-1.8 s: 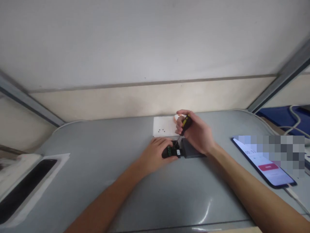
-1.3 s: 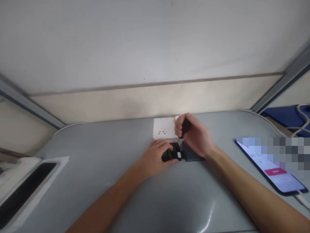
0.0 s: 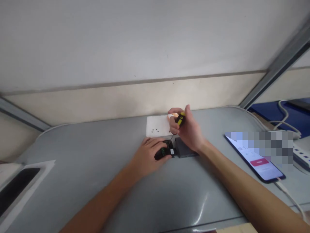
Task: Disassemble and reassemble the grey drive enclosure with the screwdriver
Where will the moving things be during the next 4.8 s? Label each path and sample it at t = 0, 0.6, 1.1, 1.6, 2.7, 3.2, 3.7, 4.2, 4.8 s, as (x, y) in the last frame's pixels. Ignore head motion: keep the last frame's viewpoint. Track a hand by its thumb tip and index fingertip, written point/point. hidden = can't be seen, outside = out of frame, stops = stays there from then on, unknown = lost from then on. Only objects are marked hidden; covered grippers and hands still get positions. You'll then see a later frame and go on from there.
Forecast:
black and yellow screwdriver: (178, 124) (174, 128) (172, 129) (174, 129) (179, 128) (181, 126) stops
right hand: (185, 106)/(172, 116) (180, 109)/(175, 117) (178, 111)/(175, 118) (180, 110)/(176, 116) (183, 107)/(182, 119) (175, 112)/(181, 117) (182, 107)/(183, 119) (177, 110)/(181, 121) (185, 105)/(177, 116)

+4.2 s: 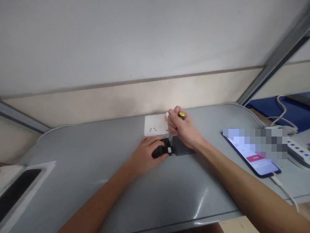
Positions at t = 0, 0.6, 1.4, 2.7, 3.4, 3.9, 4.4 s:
right hand: (172, 109)/(177, 119) (180, 103)/(173, 115) (176, 108)/(180, 119) (176, 108)/(177, 118) (179, 103)/(178, 116) (179, 105)/(175, 115) (178, 108)/(170, 116)

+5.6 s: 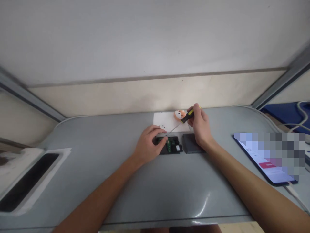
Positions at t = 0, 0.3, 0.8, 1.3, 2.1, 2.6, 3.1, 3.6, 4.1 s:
black and yellow screwdriver: (184, 120) (184, 120) (182, 118) (177, 123) (174, 125) (171, 127) (157, 125) (168, 124) (169, 126)
left hand: (165, 136)/(166, 134) (165, 136)/(166, 137) (161, 132)/(162, 132) (154, 132)/(159, 136) (155, 138)/(161, 141) (156, 137)/(161, 141) stops
right hand: (197, 103)/(188, 113) (196, 103)/(188, 114) (197, 104)/(187, 113) (185, 111)/(179, 117) (181, 114)/(177, 119) (173, 121)/(171, 123) (150, 120)/(156, 125) (162, 111)/(165, 112) (166, 109)/(173, 118)

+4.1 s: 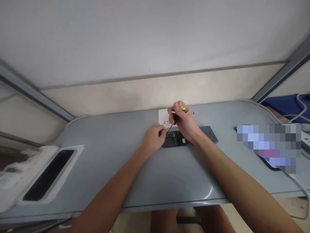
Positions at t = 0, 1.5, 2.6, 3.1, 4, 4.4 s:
black and yellow screwdriver: (176, 119) (192, 107) (195, 138) (197, 110) (187, 114) (187, 120)
enclosure base with green circuit board: (174, 139) (174, 139) (180, 141) (182, 143) (178, 132) (177, 131)
grey enclosure cover: (203, 135) (203, 135) (186, 140) (183, 140) (177, 125) (176, 124)
left hand: (163, 131)/(167, 134) (163, 132)/(168, 135) (176, 151)/(176, 127) (181, 151)/(180, 133) (172, 131)/(172, 130) (173, 135)/(170, 125)
right hand: (174, 103)/(179, 112) (187, 96)/(190, 102) (192, 148)/(185, 135) (218, 92)/(198, 105) (200, 102)/(192, 111) (193, 110)/(191, 115)

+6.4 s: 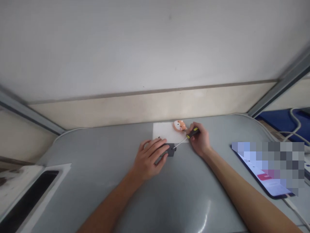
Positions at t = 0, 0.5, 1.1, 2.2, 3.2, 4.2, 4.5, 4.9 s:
black and yellow screwdriver: (188, 136) (188, 136) (177, 133) (181, 132) (183, 131) (186, 131) (187, 132) (181, 136)
enclosure base with green circuit board: (164, 151) (164, 151) (174, 159) (174, 160) (173, 154) (175, 152) (173, 153) (171, 153)
grey enclosure cover: (164, 147) (164, 147) (174, 154) (174, 154) (173, 156) (176, 157) (173, 153) (171, 153)
left hand: (164, 153)/(171, 148) (163, 153)/(172, 150) (168, 162)/(176, 157) (165, 162)/(173, 155) (165, 150)/(164, 149) (170, 161)/(170, 148) (162, 147)/(161, 157) (155, 146)/(162, 145)
right hand: (193, 122)/(193, 131) (194, 122)/(193, 130) (185, 124)/(179, 130) (188, 123)/(182, 129) (192, 121)/(187, 128) (196, 121)/(193, 128) (198, 119)/(192, 129) (189, 122)/(185, 132)

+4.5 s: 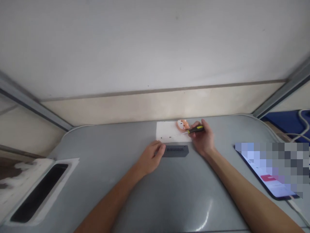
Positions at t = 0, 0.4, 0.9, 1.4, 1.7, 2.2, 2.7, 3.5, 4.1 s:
black and yellow screwdriver: (189, 131) (184, 135) (183, 135) (182, 135) (182, 135) (183, 132) (182, 132) (194, 133) (192, 132)
left hand: (165, 145)/(164, 155) (158, 143)/(165, 143) (161, 149)/(164, 146) (160, 149)/(163, 146) (160, 150)/(164, 148) (162, 152)/(165, 150) (157, 149)/(161, 149) (173, 154)/(177, 146) (171, 154)/(177, 145)
right hand: (201, 119)/(195, 129) (192, 121)/(188, 131) (191, 122)/(187, 131) (190, 123)/(186, 131) (190, 123)/(186, 131) (190, 123)/(184, 130) (190, 123)/(186, 130) (198, 123)/(197, 129) (197, 123)/(195, 129)

